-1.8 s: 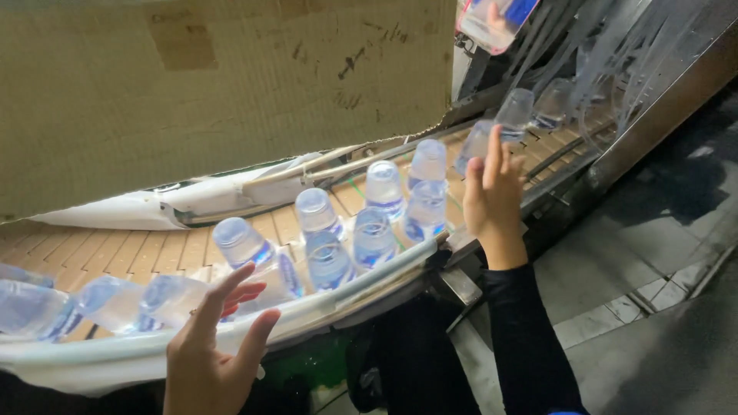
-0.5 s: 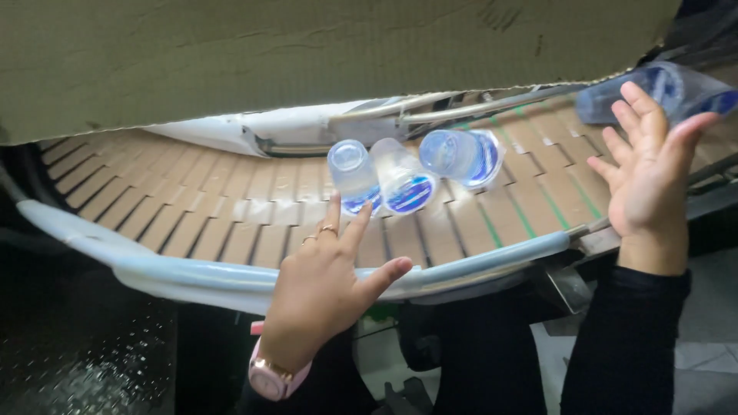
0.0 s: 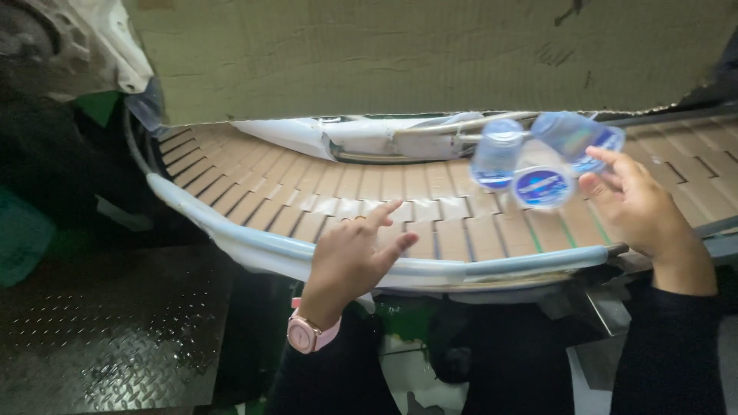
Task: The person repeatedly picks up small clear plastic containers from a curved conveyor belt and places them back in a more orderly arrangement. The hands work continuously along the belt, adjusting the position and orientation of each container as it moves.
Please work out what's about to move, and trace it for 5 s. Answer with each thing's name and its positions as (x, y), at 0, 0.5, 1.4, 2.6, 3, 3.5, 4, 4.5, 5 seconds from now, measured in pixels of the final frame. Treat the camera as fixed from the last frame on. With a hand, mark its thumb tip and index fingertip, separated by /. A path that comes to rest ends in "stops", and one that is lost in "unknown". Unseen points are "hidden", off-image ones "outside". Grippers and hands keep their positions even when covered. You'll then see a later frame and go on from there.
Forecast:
clear plastic water cup: (577, 139) (638, 148) hidden hidden hidden hidden hidden hidden hidden
clear plastic water cup: hidden hidden hidden hidden hidden hidden hidden (354, 177) (495, 129)
left hand: (415, 233)/(399, 200) (365, 206)/(349, 174) (407, 189)/(422, 119) (439, 277)/(436, 243) (456, 252)/(423, 209) (451, 245)/(421, 213) (389, 222)/(376, 183) (347, 180)/(345, 145) (435, 189)/(439, 116)
right hand: (583, 178)/(592, 152) (590, 203)/(596, 196) (607, 139)/(601, 136) outside outside (693, 142)/(652, 120) (644, 130)/(614, 115) (559, 178)/(548, 157) (576, 163)/(587, 128)

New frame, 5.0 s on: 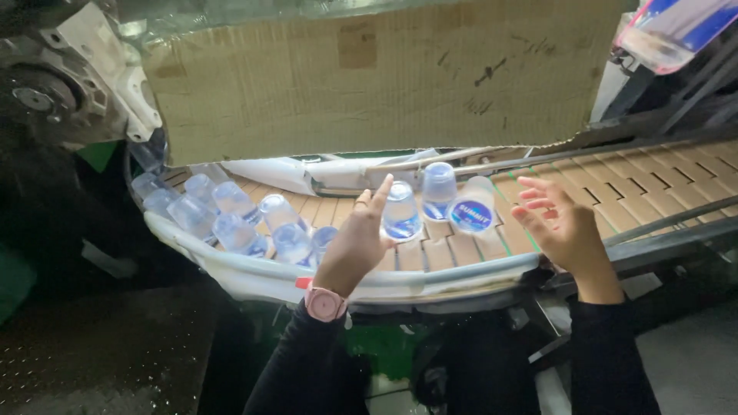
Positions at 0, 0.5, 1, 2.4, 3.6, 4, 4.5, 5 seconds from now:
left hand: (391, 245)/(390, 181) (401, 280)/(399, 238) (378, 271)/(377, 236) (406, 261)/(368, 231) (279, 226)/(270, 198) (398, 229)/(393, 180) (367, 243)/(360, 211) (393, 254)/(388, 244)
right hand: (513, 216)/(519, 185) (609, 197)/(593, 186) (669, 154)/(667, 158) (592, 180)/(530, 167) (543, 190)/(535, 182) (492, 224)/(480, 212) (551, 169)/(531, 206) (642, 166)/(663, 161)

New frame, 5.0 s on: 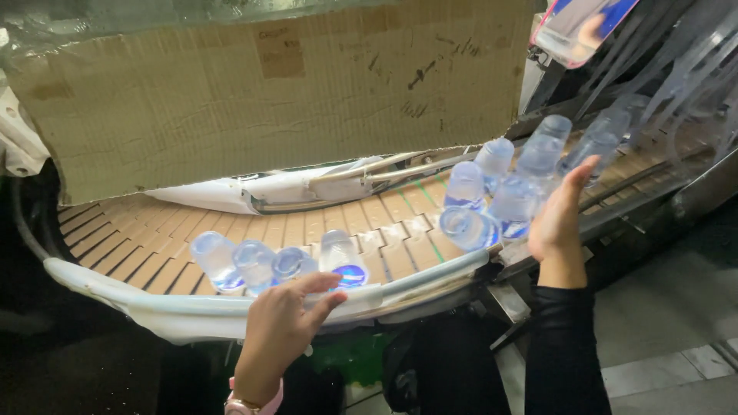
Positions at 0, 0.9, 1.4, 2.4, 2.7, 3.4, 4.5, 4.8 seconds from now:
clear plastic water cup: hidden (413, 240) (433, 244) hidden hidden hidden hidden hidden
clear plastic water cup: (217, 261) (217, 261) (444, 188) hidden hidden hidden hidden hidden
clear plastic water cup: hidden hidden hidden hidden hidden hidden (351, 247) (392, 228)
left hand: (345, 295)/(339, 279) (368, 283)/(326, 241) (416, 198)/(425, 170) (335, 269)/(293, 191) (345, 263)/(340, 213) (325, 321)/(305, 269) (366, 283)/(366, 256) (379, 261)/(382, 196)
right hand: (580, 173)/(595, 162) (427, 214)/(438, 209) (426, 251)/(438, 197) (463, 209)/(467, 197) (468, 208)/(470, 204) (574, 173)/(559, 178) (540, 171)/(538, 153) (464, 187)/(460, 168)

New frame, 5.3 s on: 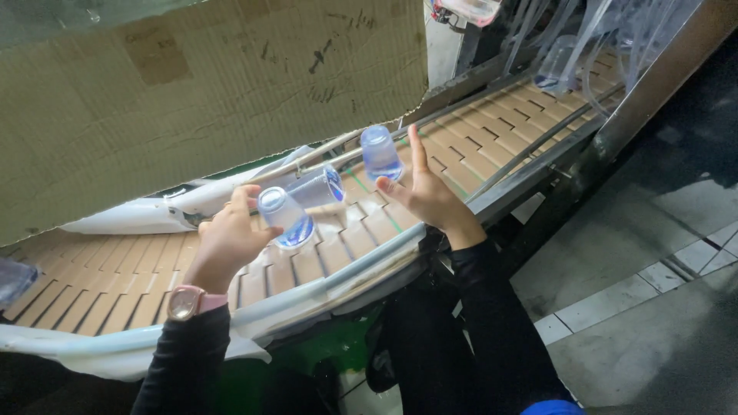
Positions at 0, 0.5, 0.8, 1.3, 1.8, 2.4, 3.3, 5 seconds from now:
clear plastic water cup: (285, 217) (390, 175) hidden hidden hidden hidden hidden hidden
clear plastic water cup: hidden hidden hidden hidden hidden (144, 293) (245, 227) hidden
left hand: (283, 225)/(255, 196) (164, 341)/(113, 312) (154, 333)/(85, 308) (318, 238)/(291, 178) (284, 258)/(266, 201) (264, 295)/(247, 250) (234, 251)/(225, 198) (222, 272)/(222, 241)
right hand: (368, 182)/(404, 122) (395, 180)/(405, 148) (354, 217)/(347, 185) (416, 155)/(404, 142) (436, 145)/(410, 137) (416, 209)/(408, 151) (421, 155)/(427, 153) (414, 155)/(427, 130)

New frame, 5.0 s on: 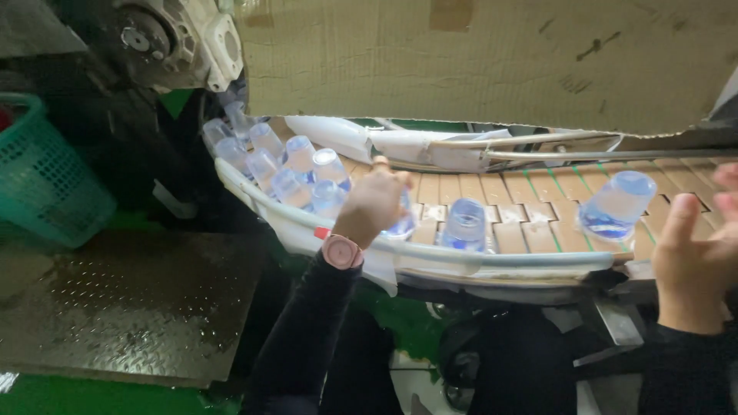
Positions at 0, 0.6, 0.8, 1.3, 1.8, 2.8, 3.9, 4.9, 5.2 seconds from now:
clear plastic water cup: hidden hidden hidden (395, 220) (432, 196) (548, 199) hidden hidden hidden
left hand: (402, 214)/(411, 189) (461, 231)/(456, 176) (432, 233)/(431, 181) (425, 231)/(420, 186) (422, 211)/(430, 173) (443, 228)/(436, 201) (451, 198)/(420, 137) (419, 250)/(424, 197) (445, 246)/(450, 229)
right hand: (691, 193)/(719, 172) (592, 215)/(583, 185) (703, 185)/(706, 166) outside outside (548, 194)/(536, 168) (563, 212)/(574, 178) outside outside

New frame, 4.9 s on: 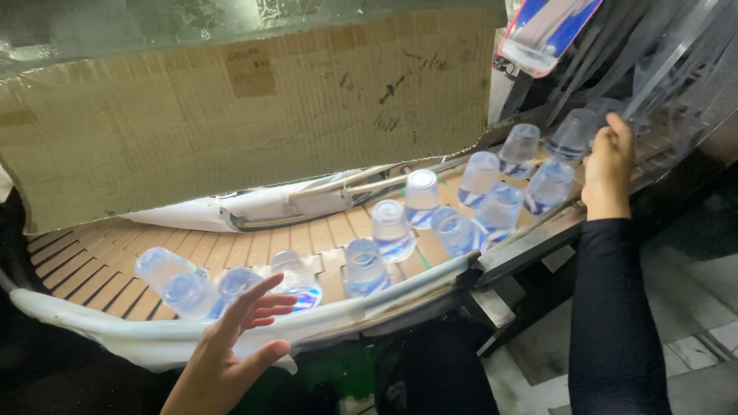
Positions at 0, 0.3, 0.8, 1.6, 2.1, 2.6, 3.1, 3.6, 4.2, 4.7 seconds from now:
clear plastic water cup: hidden hidden hidden hidden hidden (350, 276) (416, 227) hidden hidden hidden
clear plastic water cup: hidden hidden hidden hidden hidden hidden hidden hidden (253, 249) (263, 232)
left hand: (287, 345)/(281, 279) (316, 325)/(321, 299) (338, 297)/(320, 271) (335, 319)/(327, 281) (124, 297)/(140, 240) (299, 244)/(309, 185) (283, 291)/(279, 233) (262, 289)/(247, 244) (256, 272)/(266, 208) (271, 266)/(229, 216)
right hand: (608, 133)/(610, 114) (596, 163)/(605, 156) (579, 177)/(557, 153) (516, 193)/(480, 166) (498, 195)/(468, 181) (358, 277)/(338, 245) (419, 224)/(400, 206) (472, 204)/(463, 155) (435, 207)/(451, 181) (408, 199)/(420, 172)

